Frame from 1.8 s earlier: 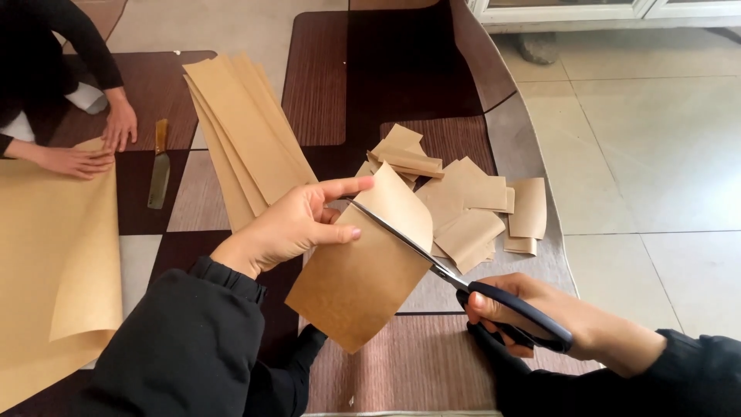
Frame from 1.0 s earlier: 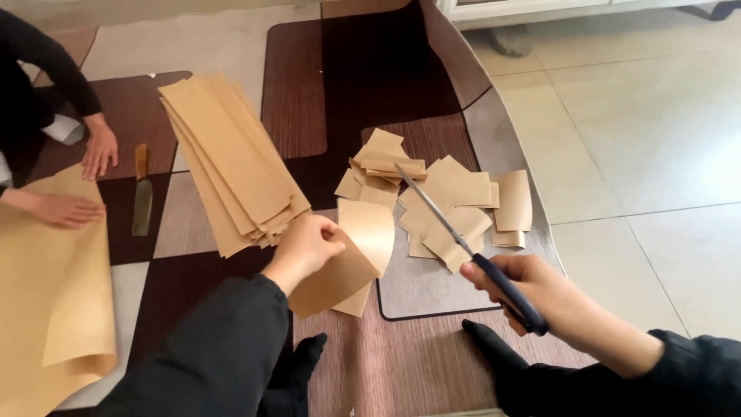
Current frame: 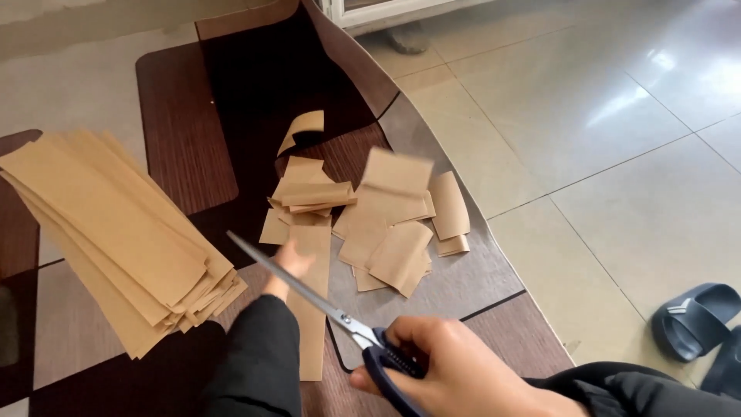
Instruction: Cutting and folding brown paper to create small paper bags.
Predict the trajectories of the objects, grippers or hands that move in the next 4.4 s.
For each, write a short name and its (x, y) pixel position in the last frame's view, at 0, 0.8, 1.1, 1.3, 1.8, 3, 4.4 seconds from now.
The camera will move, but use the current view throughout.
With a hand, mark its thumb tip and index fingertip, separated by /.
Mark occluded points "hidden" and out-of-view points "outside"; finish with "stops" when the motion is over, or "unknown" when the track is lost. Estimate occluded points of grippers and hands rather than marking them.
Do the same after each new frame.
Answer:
black-handled scissors: (360, 335) (352, 325) (363, 301) (368, 285) (368, 281) (398, 244) (449, 199)
brown paper strip: (309, 290) (309, 290) (309, 290) (309, 290) (317, 286) (276, 343) (346, 369)
small light brown paper rectangle: (300, 175) (326, 134) stops
small darker brown paper rectangle: (360, 219) (430, 160) stops
right hand: (354, 380)/(390, 380) (352, 365)/(384, 364) (353, 341)/(394, 346) (358, 330)/(396, 336) (362, 326)/(397, 331) (373, 306)/(395, 288) (384, 271)/(413, 257)

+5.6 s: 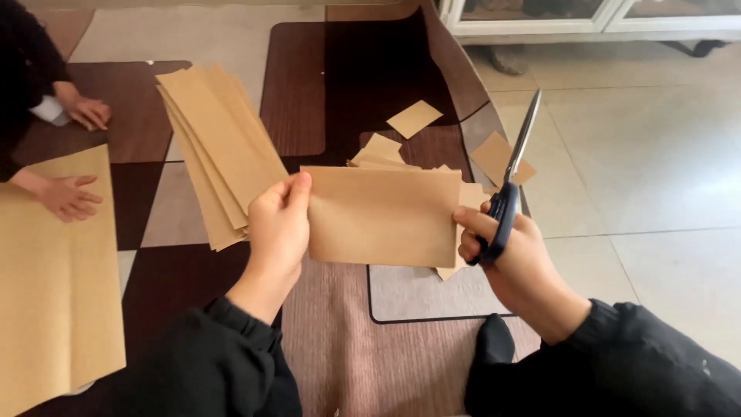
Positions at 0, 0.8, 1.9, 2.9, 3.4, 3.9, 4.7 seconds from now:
black-handled scissors: (508, 183) (487, 173) (508, 161) (397, 299) (398, 300) (394, 298) (399, 293)
brown paper strip: (380, 217) (392, 285) (413, 253) (286, 223) (284, 212) (286, 213) (296, 214)
left hand: (306, 175)/(311, 177) (396, 227)/(399, 229) (383, 217)/(387, 222) (240, 150)/(262, 148) (235, 142)/(263, 150) (237, 141)/(264, 155) (259, 141)/(283, 158)
right hand: (455, 209)/(478, 210) (437, 219)/(466, 212) (469, 208)/(487, 200) (429, 333)/(402, 336) (422, 319)/(406, 356) (419, 315)/(402, 355) (422, 308)/(401, 349)

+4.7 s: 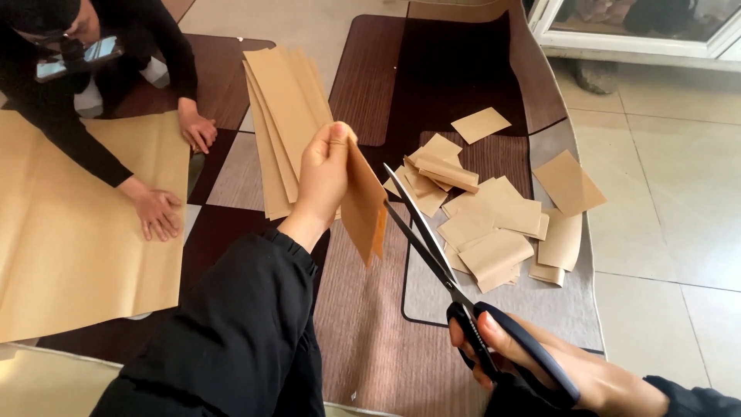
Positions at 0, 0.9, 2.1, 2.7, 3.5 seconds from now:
black-handled scissors: (460, 298) (475, 293) (460, 286) (481, 275) (443, 291)
brown paper strip: (365, 203) (376, 240) (396, 247) (378, 272) (422, 188)
left hand: (340, 128)/(359, 147) (385, 226)/(385, 215) (394, 242)/(394, 228) (384, 240)/(380, 241) (403, 182)/(405, 181)
right hand: (486, 317)/(454, 354) (517, 306)/(463, 339) (489, 305)/(475, 353) (483, 285)/(468, 328) (436, 312)/(435, 327)

